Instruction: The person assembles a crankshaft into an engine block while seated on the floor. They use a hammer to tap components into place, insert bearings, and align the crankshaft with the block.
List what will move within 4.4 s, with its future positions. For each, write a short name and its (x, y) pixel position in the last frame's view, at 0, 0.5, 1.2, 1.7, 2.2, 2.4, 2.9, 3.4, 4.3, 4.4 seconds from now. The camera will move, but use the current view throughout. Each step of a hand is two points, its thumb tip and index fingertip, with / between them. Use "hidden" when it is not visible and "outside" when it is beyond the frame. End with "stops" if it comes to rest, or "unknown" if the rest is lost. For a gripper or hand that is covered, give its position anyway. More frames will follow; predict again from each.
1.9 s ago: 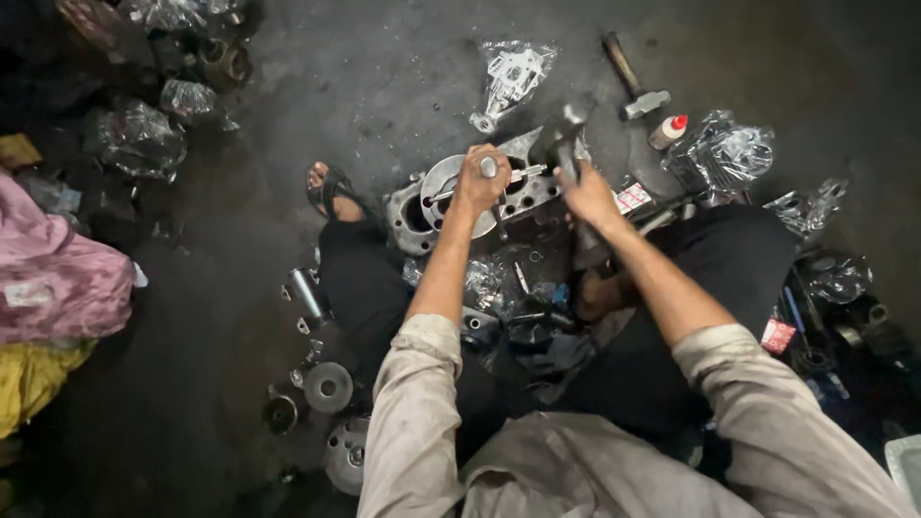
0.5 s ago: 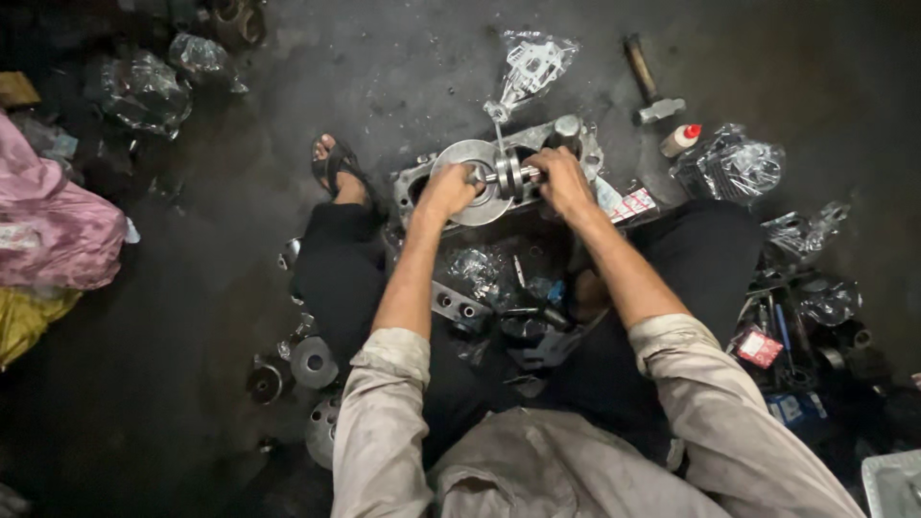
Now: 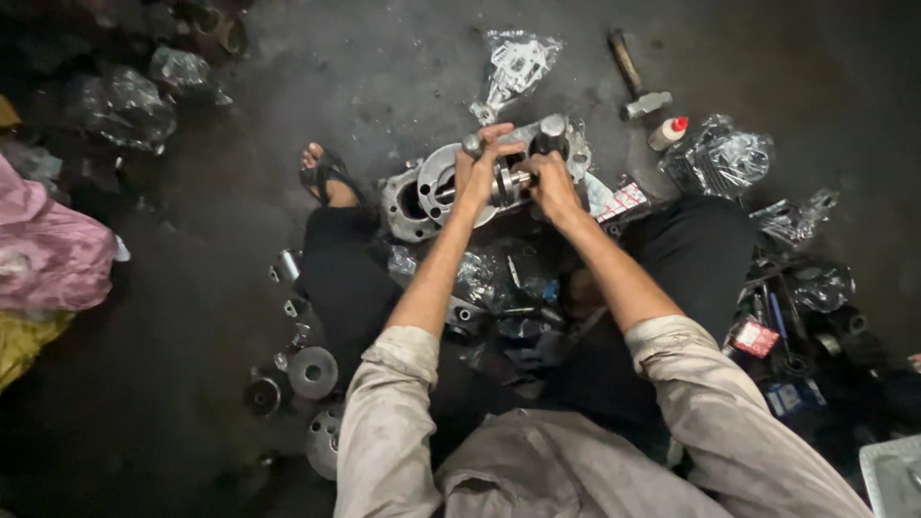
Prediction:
large steel sledge hammer with dark handle: (554, 141) (554, 141) (618, 128) (690, 182) (583, 106) (547, 164) (562, 138) (548, 147) stops
steel crankshaft with connecting rod: (505, 181) (513, 179) (479, 181) (479, 181) (479, 181) (479, 181) (479, 181) (491, 178) (546, 152) (548, 154)
steel punch rod: (472, 145) (484, 161) (508, 167) (497, 167) (494, 164) (491, 163) (490, 177) (433, 199) (507, 323) (513, 301)
left hand: (493, 130)/(513, 128) (510, 148)/(517, 137) (518, 160)/(521, 163) (512, 164)/(513, 172) (505, 156)/(502, 158) (508, 151)/(507, 153) (511, 172)/(509, 182) (442, 210)/(439, 226) (541, 323)/(524, 329) (495, 276)/(488, 276)
right hand: (533, 185)/(514, 165) (531, 187)/(515, 163) (593, 181)/(629, 150) (626, 210)/(642, 182) (539, 177)/(555, 132) (530, 190)/(532, 184) (556, 156)/(574, 137) (506, 178)/(507, 181) (549, 157)/(549, 191) (547, 168)/(553, 196)

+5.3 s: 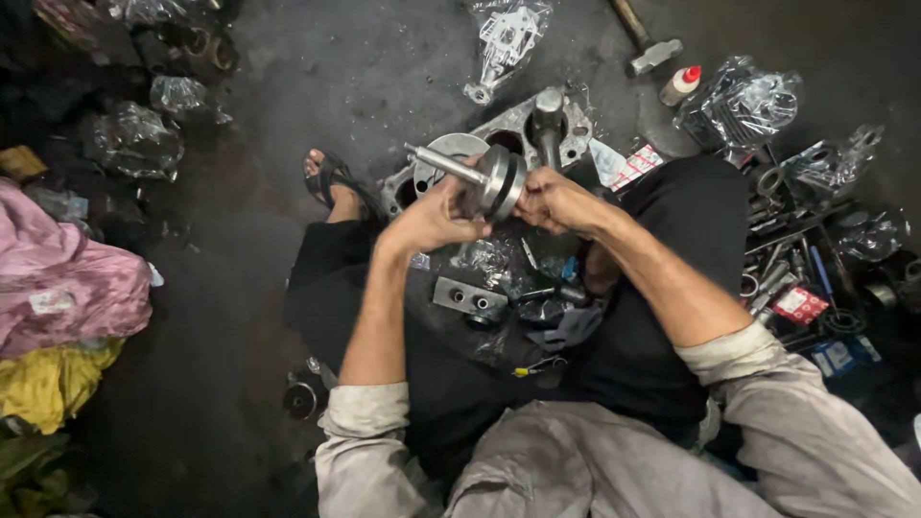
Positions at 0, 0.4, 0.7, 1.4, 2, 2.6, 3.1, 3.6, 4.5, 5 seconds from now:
steel crankshaft with connecting rod: (498, 183) (497, 172) (489, 185) (422, 166) (441, 161) (429, 161) (425, 162) (468, 199) (448, 171) (453, 179)
left hand: (482, 234)/(480, 163) (469, 231)/(462, 174) (462, 239)/(469, 177) (385, 169)/(395, 133) (401, 166)/(412, 135) (394, 158)/(400, 134) (388, 166)/(399, 138) (437, 189)/(466, 172) (436, 138)/(449, 137) (401, 148)/(405, 125)
right hand: (525, 209)/(527, 217) (522, 200)/(522, 206) (514, 207)/(521, 216) (486, 149)/(459, 175) (459, 208)/(488, 190) (465, 197)/(481, 205) (468, 206)/(476, 205) (486, 156)/(485, 133) (522, 149)/(522, 127) outside

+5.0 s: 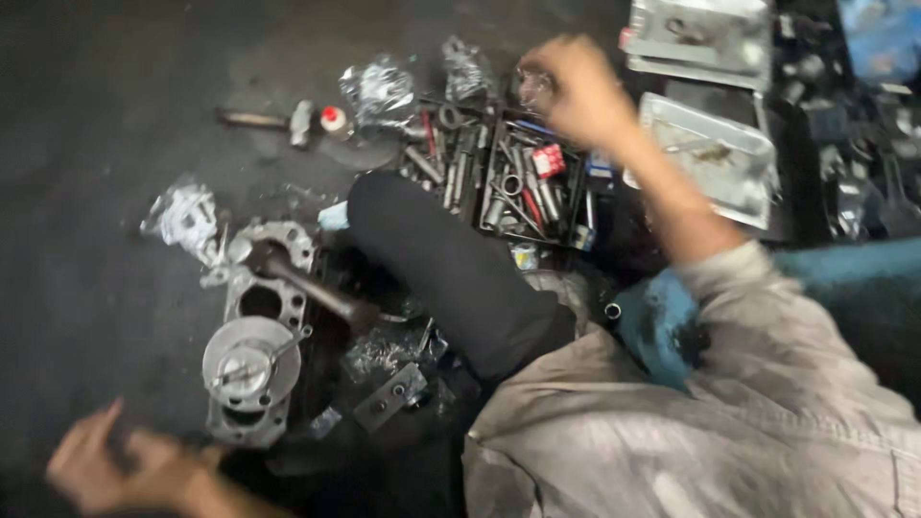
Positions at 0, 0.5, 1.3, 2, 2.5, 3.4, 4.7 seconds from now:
small red and white bearing box: (547, 160) (547, 160) (523, 148) (57, 466) (118, 385) (69, 444) (139, 379)
left hand: (134, 417)/(114, 399) (49, 484)/(5, 478) outside outside/(7, 437) (73, 377)/(74, 360) (42, 472)/(19, 445) (77, 361)/(122, 340)
right hand: (534, 93)/(533, 74) (548, 103)/(544, 93) (517, 133)/(524, 122) (145, 276)/(148, 274) (163, 386)/(69, 383) (164, 414)/(109, 377) (159, 361)/(118, 359)

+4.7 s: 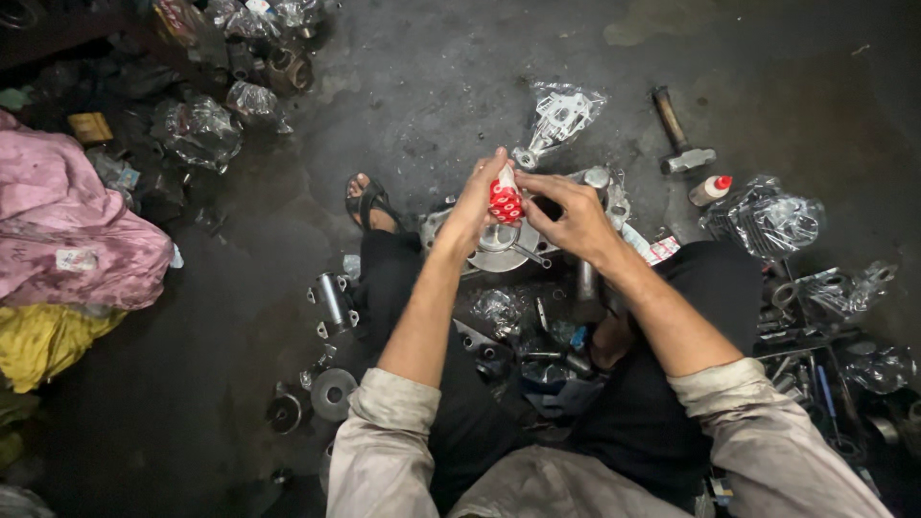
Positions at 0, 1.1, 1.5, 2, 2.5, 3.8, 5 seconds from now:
small red and white bearing box: (505, 197) (505, 212) (504, 225) (498, 224) (508, 224) (497, 211) (509, 228)
left hand: (499, 150)/(511, 164) (509, 164)/(533, 192) (506, 175)/(510, 198) (500, 173)/(516, 199) (507, 172)/(531, 193) (498, 162)/(517, 185) (511, 165)/(543, 202)
right hand: (524, 204)/(520, 178) (537, 208)/(536, 175) (523, 235)/(534, 188) (521, 225)/(524, 189) (527, 217)/(535, 189) (513, 222)/(511, 200) (520, 231)/(518, 187)

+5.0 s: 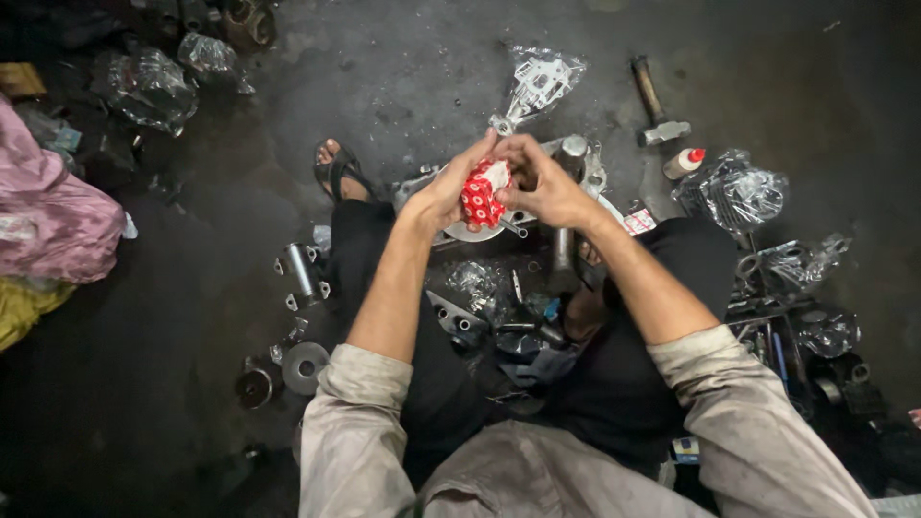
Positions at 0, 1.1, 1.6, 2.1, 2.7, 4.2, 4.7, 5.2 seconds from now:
small red and white bearing box: (485, 194) (526, 174) (540, 154) (549, 158) (534, 156) (613, 190) stops
bearing in plastic wrapper: hidden hidden (548, 143) (525, 160) (502, 176) (506, 189) (487, 184) (509, 172)
left hand: (488, 127)/(521, 167) (516, 191)/(520, 169) (501, 162)/(523, 120) (492, 125)/(532, 126) (477, 131)/(503, 130) (500, 157)/(531, 146) (486, 172)/(496, 156) (423, 206)/(405, 183)
right hand: (496, 197)/(495, 151) (532, 174)/(523, 146) (570, 136)/(557, 118) (545, 139)/(557, 125) (514, 167)/(536, 121) (520, 225)/(507, 149) (497, 204)/(495, 153) (507, 177)/(509, 144)

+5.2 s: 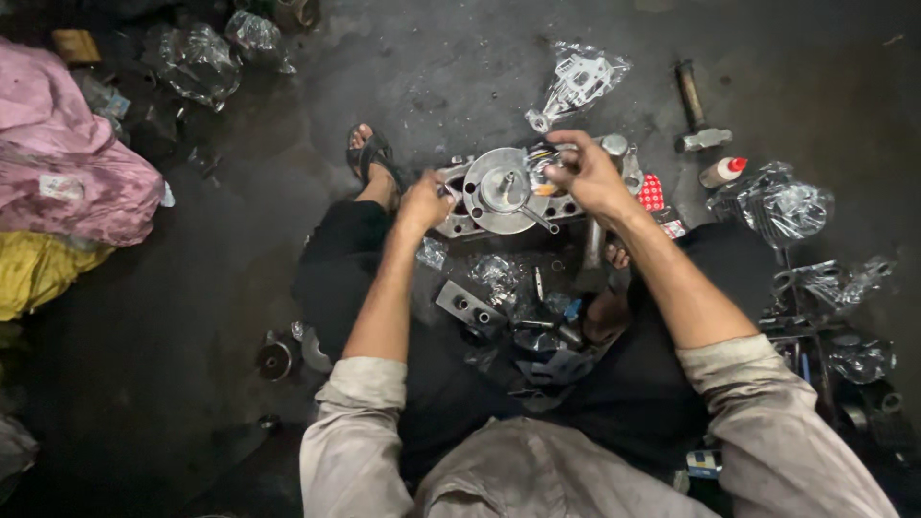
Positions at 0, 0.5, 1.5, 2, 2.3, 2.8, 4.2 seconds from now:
bearing in plastic wrapper: (545, 167) (507, 171) (539, 147) (510, 170) (506, 168) (498, 170) (539, 121)
left hand: (454, 196)/(439, 172) (451, 194)/(439, 166) (491, 179)/(498, 142) (499, 154)/(497, 147) (499, 153)/(492, 139) (502, 141)/(502, 145) (539, 138)/(540, 113)
right hand: (543, 172)/(547, 139) (504, 171)/(510, 150) (545, 151)/(556, 128) (537, 135)/(531, 116) (605, 8)/(609, 2) (490, 132)/(499, 127) (551, 154)/(551, 102)

